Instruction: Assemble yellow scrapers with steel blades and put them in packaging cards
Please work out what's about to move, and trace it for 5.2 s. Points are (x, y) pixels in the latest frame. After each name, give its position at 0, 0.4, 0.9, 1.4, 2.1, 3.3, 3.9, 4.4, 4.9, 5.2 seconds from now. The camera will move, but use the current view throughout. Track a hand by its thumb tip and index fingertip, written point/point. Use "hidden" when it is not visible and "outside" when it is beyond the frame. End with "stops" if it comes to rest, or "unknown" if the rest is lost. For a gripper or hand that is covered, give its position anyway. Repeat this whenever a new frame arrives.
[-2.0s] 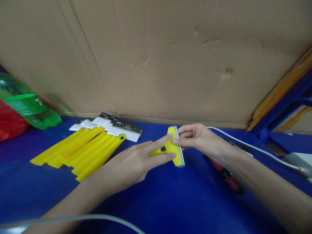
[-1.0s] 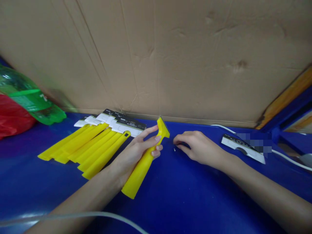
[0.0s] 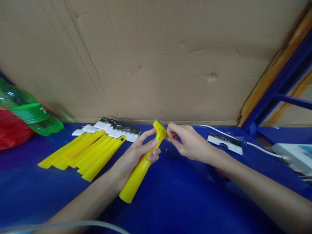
yellow scraper with steel blade: (143, 164) (144, 166) (141, 165) (140, 165) (140, 161) (148, 171) (151, 173) (155, 175) (155, 173) (154, 172)
red and black screwdriver: (219, 172) (219, 172) (219, 172) (219, 172) (219, 172) (219, 172) (219, 172) (209, 154) (218, 150) (214, 162)
small steel screw: (166, 150) (166, 150) (166, 150) (166, 150) hidden hidden (170, 138) (170, 140) (166, 140) (165, 140)
left hand: (160, 141)/(157, 130) (161, 142)/(159, 132) (158, 142)/(158, 130) (159, 142)/(157, 128) (153, 138)/(150, 128) (166, 149)/(166, 138) (170, 150)/(168, 140) (172, 153)/(168, 143) (169, 150)/(165, 142) (168, 149)/(164, 142)
right hand: (169, 138)/(172, 140) (172, 135)/(175, 136) (170, 137)/(175, 132) (170, 136)/(170, 123) (169, 151)/(166, 151) (167, 137)/(170, 127) (170, 132)/(168, 128) (198, 154)/(199, 144) (214, 152)/(205, 145) (212, 165)/(201, 154)

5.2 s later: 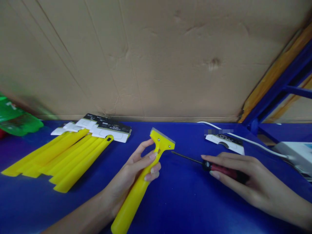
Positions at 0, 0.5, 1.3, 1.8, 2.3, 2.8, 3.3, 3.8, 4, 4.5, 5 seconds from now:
yellow scraper with steel blade: (142, 181) (142, 184) (145, 187) (142, 185) (143, 187) (144, 187) (143, 187) (144, 188) (144, 190) (146, 187) (146, 187)
red and black screwdriver: (214, 168) (215, 166) (216, 167) (215, 157) (216, 155) (214, 151) (214, 152) (215, 150) (215, 152) (212, 150) (216, 149)
small steel screw: (158, 139) (160, 141) (164, 144) (159, 139) (161, 141) (161, 143) (161, 143) (162, 143) stops
left hand: (160, 153)/(156, 142) (161, 155)/(157, 144) (165, 158)/(159, 148) (164, 153)/(155, 143) (165, 156)/(156, 145) (168, 157)/(157, 145) (166, 158)/(157, 146) (165, 158)/(157, 146) (168, 159)/(158, 146) (170, 157)/(158, 145) (171, 158)/(159, 145)
right hand: (211, 170)/(198, 156) (212, 169)/(200, 156) (214, 171)/(202, 156) (221, 157)/(219, 147) (231, 142)/(224, 146) (228, 144)/(222, 143) (229, 150)/(223, 142) (227, 152)/(223, 142) (231, 142)/(226, 145) (228, 142)/(223, 141) (232, 141)/(228, 138)

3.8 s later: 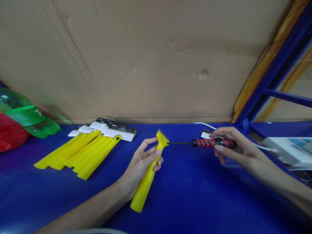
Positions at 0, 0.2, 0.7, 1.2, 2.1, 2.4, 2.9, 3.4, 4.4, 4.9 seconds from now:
right hand: (212, 142)/(212, 136) (217, 135)/(215, 139) (214, 136)/(213, 136) (217, 135)/(216, 133) (215, 137)/(212, 141) (212, 141)/(213, 136) (212, 140)/(210, 138) (213, 137)/(210, 142) (210, 143)/(206, 138) (206, 155)/(201, 142)

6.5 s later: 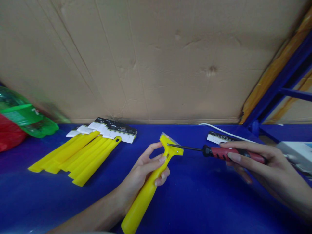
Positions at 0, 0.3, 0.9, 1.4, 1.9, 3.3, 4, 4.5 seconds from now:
red and black screwdriver: (219, 153) (218, 151) (211, 151) (213, 148) (216, 147) (211, 151) (212, 152) (210, 149)
small steel screw: (177, 152) (171, 148) hidden hidden hidden hidden hidden hidden
right hand: (225, 151)/(217, 146) (226, 158)/(224, 147) (223, 154)/(218, 145) (228, 151)/(224, 142) (229, 149)/(228, 145) (221, 155)/(219, 146) (227, 144)/(219, 146) (225, 148)/(221, 141)

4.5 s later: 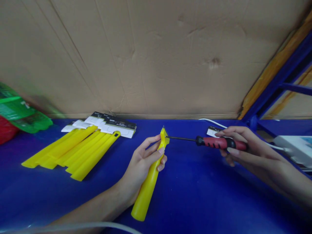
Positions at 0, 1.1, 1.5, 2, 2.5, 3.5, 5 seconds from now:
red and black screwdriver: (211, 142) (213, 145) (216, 145) (215, 143) (214, 141) (216, 147) hidden
right hand: (228, 141)/(222, 135) (231, 138)/(224, 136) (235, 133)/(228, 136) (235, 138)/(227, 130) (232, 141)/(227, 134) (232, 135)/(224, 142) unknown

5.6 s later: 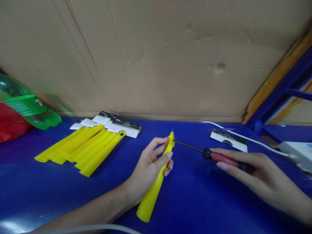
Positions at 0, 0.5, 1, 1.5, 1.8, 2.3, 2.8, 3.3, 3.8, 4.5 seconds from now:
yellow scraper with steel blade: (157, 177) (152, 171) (159, 170) (177, 159) (181, 147) (158, 131) (150, 130) (157, 127) (160, 128) (168, 131)
red and black screwdriver: (217, 157) (229, 148) (218, 158) (223, 163) stops
black and white packaging card: (229, 140) (229, 140) (229, 140) (224, 137) (221, 136) (217, 128) (197, 152) (202, 149) (202, 146) (196, 144)
small steel screw: hidden (173, 141) (179, 139) (196, 132) hidden hidden hidden (138, 109) (142, 110) (151, 113)
small steel screw: (174, 140) (162, 135) (166, 135) (182, 128) hidden hidden hidden (133, 125) (136, 125) (145, 129)
left hand: (179, 152)/(170, 144) (165, 144)/(163, 135) (172, 145)/(172, 138) (188, 136)/(188, 130) (187, 129)/(188, 121) (153, 119)/(154, 113) (147, 122)/(147, 111) (152, 120)/(149, 112) (153, 122)/(151, 112) (162, 126)/(160, 116)
right hand: (217, 164)/(207, 151) (225, 144)/(221, 146) (215, 164)/(203, 156) (228, 140)/(220, 133) (231, 137)/(220, 135) (218, 129)/(211, 127) (202, 154)/(200, 145) (207, 152)/(207, 143) (208, 150)/(208, 139) (194, 156)/(199, 140)

